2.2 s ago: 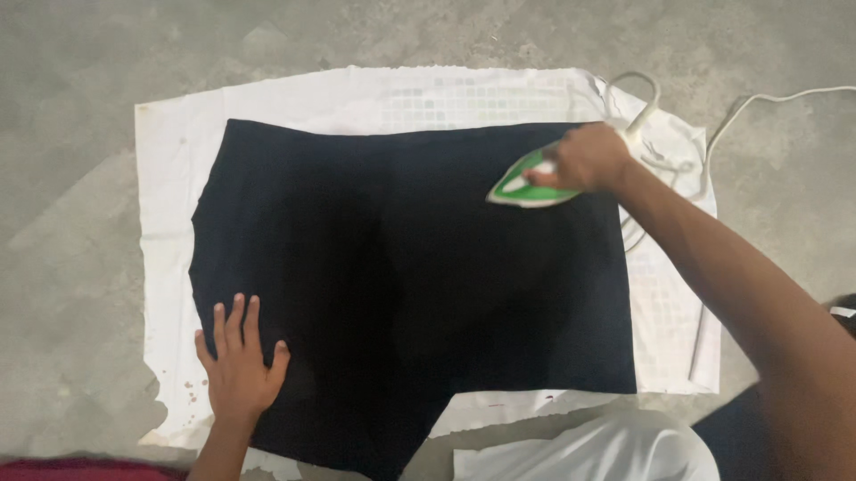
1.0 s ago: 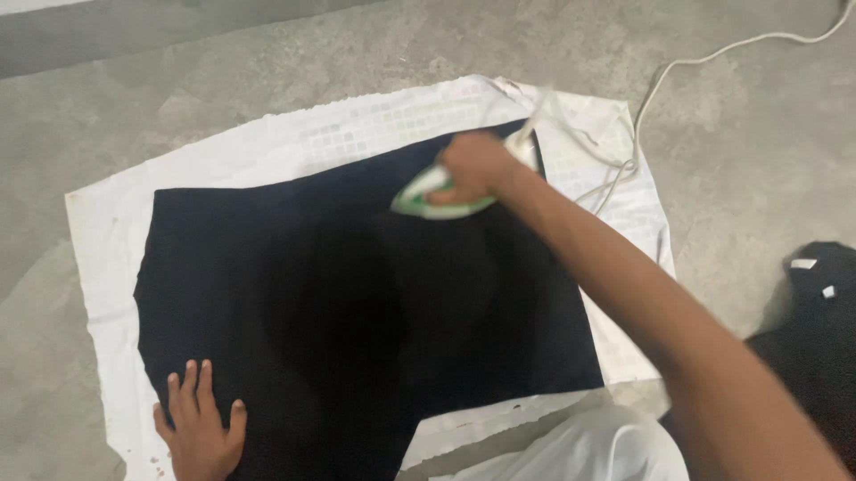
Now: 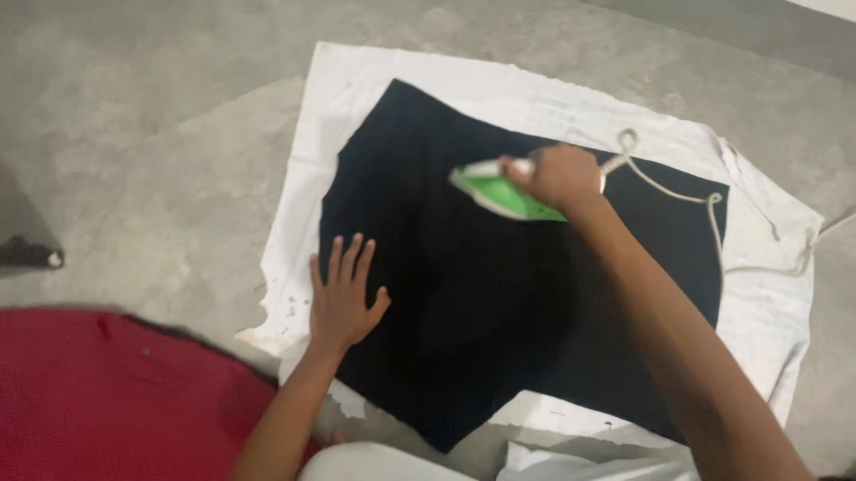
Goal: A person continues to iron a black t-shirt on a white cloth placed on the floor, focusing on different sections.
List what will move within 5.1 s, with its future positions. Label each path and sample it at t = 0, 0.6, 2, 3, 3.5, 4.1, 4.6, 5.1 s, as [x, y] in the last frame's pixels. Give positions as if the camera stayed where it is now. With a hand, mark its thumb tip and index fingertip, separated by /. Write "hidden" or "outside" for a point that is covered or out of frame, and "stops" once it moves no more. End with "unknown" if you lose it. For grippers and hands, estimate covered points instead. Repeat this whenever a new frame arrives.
green and white iron: [524, 187] [432, 170] [530, 248] [620, 296] [614, 244] [695, 245] [689, 289] [688, 350]
left hand: [383, 291]/[372, 241] [382, 197]/[367, 157] [373, 206]/[356, 164] [373, 201]/[354, 161] [493, 266]/[491, 222] stops
right hand: [502, 165]/[536, 176] [402, 129]/[448, 145] [505, 248]/[540, 246] [596, 299]/[627, 301] [592, 233]/[614, 233] [682, 233]/[701, 238] [676, 299]/[695, 290] [686, 389]/[695, 361]

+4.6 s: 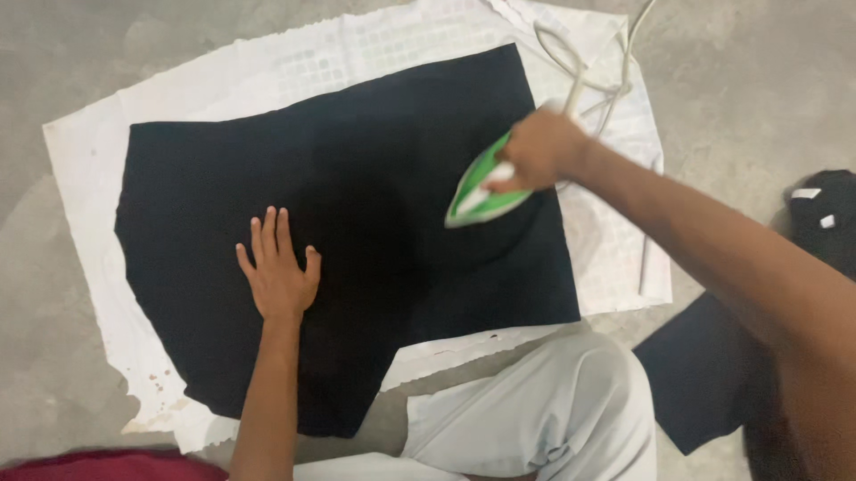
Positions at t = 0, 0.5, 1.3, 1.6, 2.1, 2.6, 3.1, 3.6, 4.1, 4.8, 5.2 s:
green and white iron: [500, 171] [535, 228] [471, 229] [512, 248] [560, 170] [481, 237] [355, 308] [467, 285] [366, 307] [478, 252] [452, 231]
black t-shirt: [341, 234] [341, 234] [330, 240] [319, 250] [341, 240] [337, 251] [329, 253] stops
left hand: [310, 249]/[285, 212] [310, 251]/[284, 214] [307, 287]/[295, 245] [273, 406]/[287, 373] [518, 327]/[526, 311] [454, 381]/[456, 365] [266, 432]/[272, 404] [262, 418]/[264, 397] [228, 365]/[209, 330] [262, 386]/[197, 316] [264, 389]/[193, 317]
right hand: [485, 190]/[515, 167] [540, 269]/[554, 233] [451, 235]/[483, 211] [499, 273]/[526, 244] [546, 137]/[604, 161] [456, 220]/[502, 213] [326, 322]/[370, 289] [450, 292]/[487, 264] [340, 326]/[382, 292] [456, 259]/[493, 236] [426, 224]/[472, 208]

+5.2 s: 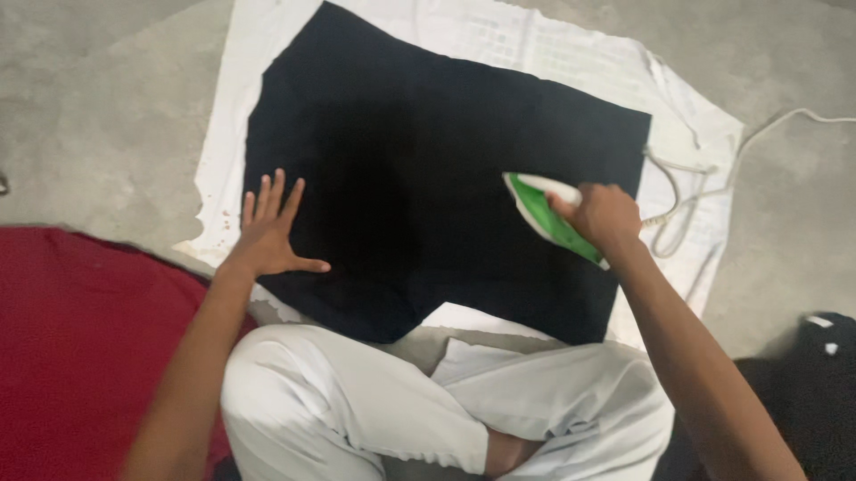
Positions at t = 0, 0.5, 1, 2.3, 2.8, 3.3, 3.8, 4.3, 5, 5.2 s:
green and white iron: [559, 216] [508, 190] [350, 157] [289, 108] [325, 181] [447, 224] [508, 255] [653, 280] [789, 237] [798, 213]
left hand: [331, 272]/[302, 180] [334, 265]/[301, 182] [277, 224]/[257, 185] [268, 222]/[251, 186] [262, 218]/[243, 196] [266, 224]/[245, 199] [282, 216]/[250, 186] [284, 215]/[247, 181] [287, 208]/[245, 177] [286, 213]/[263, 177]
right hand: [547, 198]/[581, 207] [483, 179]/[520, 177] [318, 142]/[368, 140] [241, 92]/[298, 88] [290, 171]/[340, 164] [424, 227]/[462, 221] [487, 256]/[523, 254] [642, 277]/[673, 278] [805, 276]/[783, 271] [778, 245]/[776, 230]

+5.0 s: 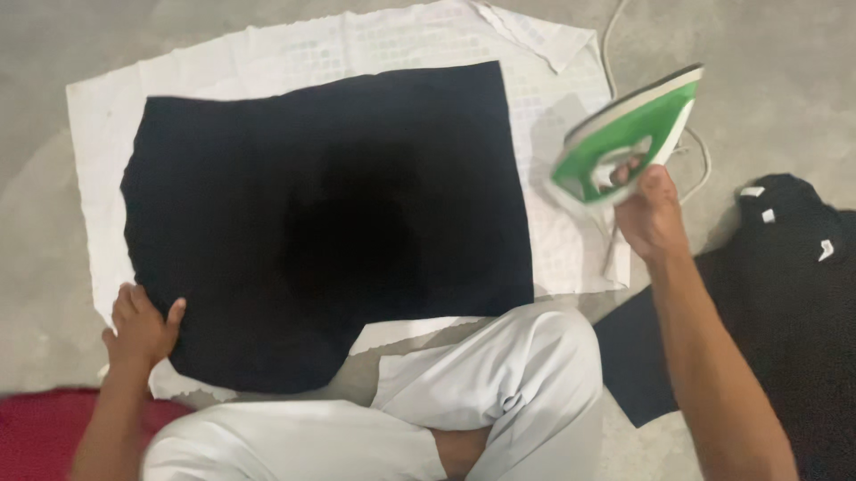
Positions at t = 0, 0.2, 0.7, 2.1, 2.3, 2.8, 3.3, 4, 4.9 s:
green and white iron: [623, 142] [629, 112] [597, 103] [588, 113] stops
black t-shirt: [321, 214] [321, 214] [320, 230] [322, 227] [321, 224] [317, 223] [336, 221] [313, 220] [268, 183]
left hand: [179, 299]/[134, 286] [182, 304]/[147, 281] [169, 309]/[154, 319] [160, 315]/[144, 303] [158, 319]/[149, 319] [146, 351]/[135, 331] [170, 295]/[158, 297] [72, 277]/[73, 296] [186, 214]/[168, 206]
right hand: [652, 174]/[636, 175] [626, 150]/[624, 135] [600, 133]/[585, 118] [505, 241]/[530, 214] [517, 212]/[522, 211] [520, 244]/[524, 239] [537, 244]/[555, 227] [557, 202]/[570, 214] [326, 321]/[331, 311]

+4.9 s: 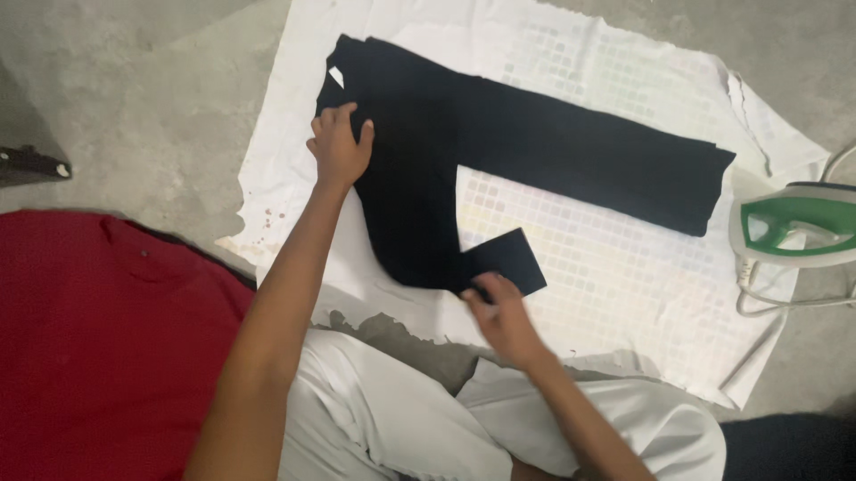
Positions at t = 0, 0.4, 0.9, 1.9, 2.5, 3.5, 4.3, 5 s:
green and white iron: [800, 224] [800, 224] [800, 224] [800, 224] [800, 224] [800, 224] [839, 233] [547, 250]
black t-shirt: [461, 134] [474, 154] [494, 138] [467, 170] [476, 167] [467, 160] stops
left hand: [368, 124]/[354, 107] [368, 146]/[367, 130] [397, 164]/[412, 121] [366, 251]/[365, 248] [448, 191]/[463, 160] [447, 214]/[458, 173] [452, 216]/[458, 173] [435, 205]/[452, 172]
right hand: [465, 292]/[471, 285] [601, 325]/[590, 312] [767, 312]/[766, 294] [697, 313]/[700, 303] [644, 341]/[663, 290] [663, 310]/[687, 265] [850, 236]/outside [519, 242]/[555, 238]

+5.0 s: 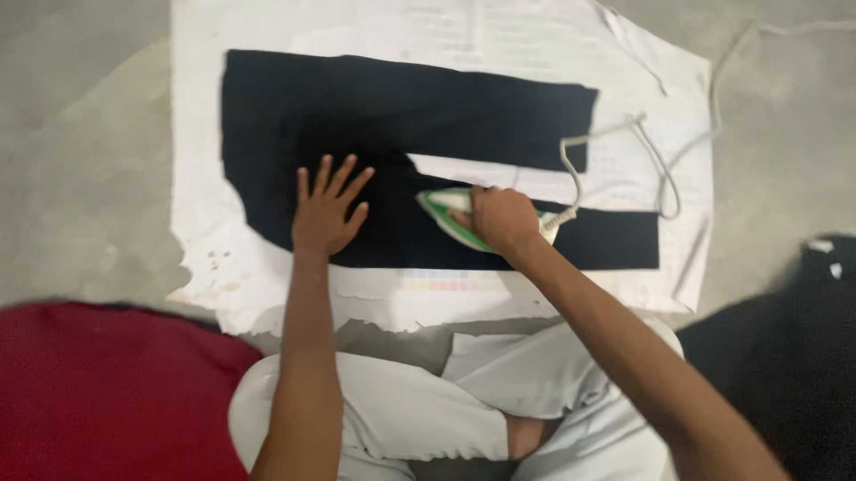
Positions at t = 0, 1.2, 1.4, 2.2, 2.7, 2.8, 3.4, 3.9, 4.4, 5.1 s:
green and white iron: [481, 219] [457, 224] [448, 235] [427, 228] [421, 236] [448, 229] [533, 246] [638, 234] [528, 229] [460, 229]
left hand: [365, 206]/[372, 171] [348, 200]/[357, 168] [342, 196]/[350, 162] [311, 248]/[294, 189] [318, 254]/[291, 188] stops
right hand: [450, 219]/[484, 205] [417, 212]/[452, 203] [400, 245]/[428, 223] [376, 250]/[406, 226] [375, 257]/[402, 235] [410, 248]/[434, 228] [498, 255]/[540, 259] [620, 230]/[650, 233] [494, 231]/[537, 238] [424, 229]/[452, 228]

